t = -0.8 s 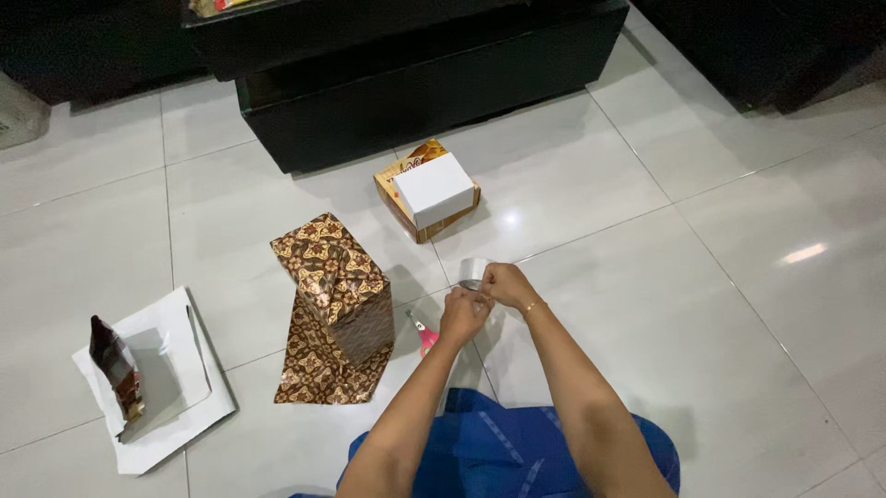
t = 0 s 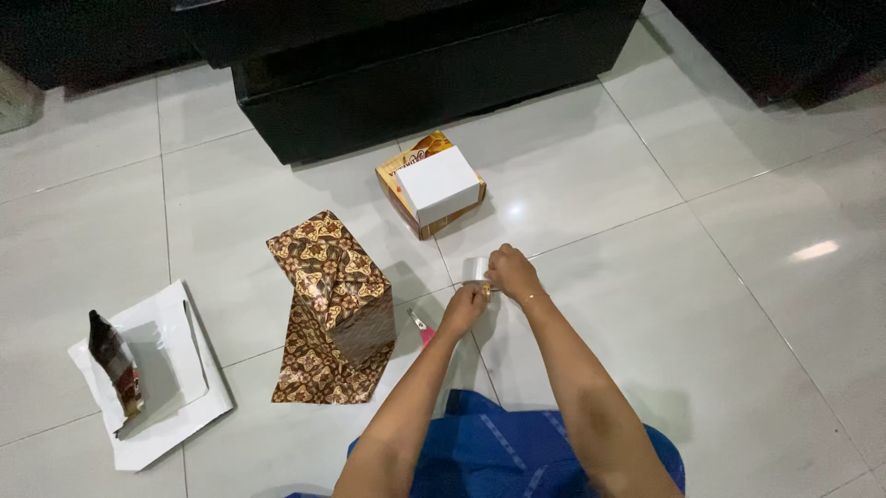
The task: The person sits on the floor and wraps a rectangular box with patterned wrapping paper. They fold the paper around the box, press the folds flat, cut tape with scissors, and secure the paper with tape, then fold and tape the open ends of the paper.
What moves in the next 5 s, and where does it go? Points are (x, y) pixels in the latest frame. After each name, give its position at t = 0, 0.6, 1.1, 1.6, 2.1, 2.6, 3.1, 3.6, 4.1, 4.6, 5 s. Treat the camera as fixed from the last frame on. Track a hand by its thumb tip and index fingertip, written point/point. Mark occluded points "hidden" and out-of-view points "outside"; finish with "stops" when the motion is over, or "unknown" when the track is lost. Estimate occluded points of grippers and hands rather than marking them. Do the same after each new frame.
box in brown patterned wrapping paper: (335, 300) (335, 300) (335, 300) (332, 291) (335, 293) (331, 296) (328, 304) (337, 284) (313, 268) (305, 263) (318, 268)
left hand: (484, 291)/(485, 298) (487, 300)/(477, 291) (396, 277)/(377, 263) (318, 298)/(305, 270) (305, 260)/(287, 240) (296, 218)/(288, 222) (251, 240)/(274, 243) (334, 311)/(376, 332) (272, 290)/(299, 282) (302, 286)/(224, 285) (315, 295)/(236, 280)
right hand: (488, 275)/(494, 271) (493, 267)/(498, 265) (405, 242)/(419, 223) (309, 287)/(327, 232) (309, 263)/(335, 219) (296, 287)/(323, 232) (281, 316)/(289, 251) (344, 271)/(371, 197) (396, 279)/(419, 232) (373, 276)/(405, 222) (356, 260)/(362, 209)

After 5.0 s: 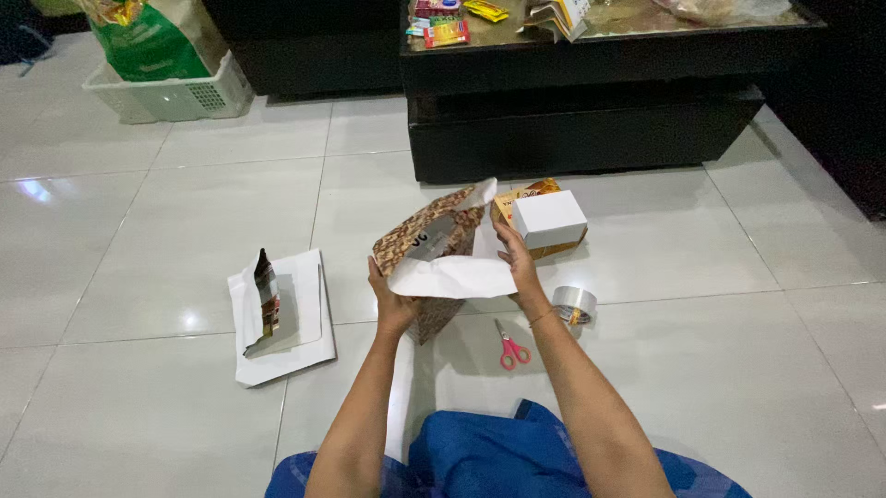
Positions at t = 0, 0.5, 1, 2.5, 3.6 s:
left hand: (428, 289)/(379, 257) (435, 291)/(371, 256) (436, 308)/(379, 257) (420, 294)/(357, 235) (421, 298)/(368, 231)
right hand: (481, 263)/(496, 224) (476, 235)/(478, 203) (423, 231)/(423, 229) (477, 248)/(476, 243) (486, 295)/(516, 238)

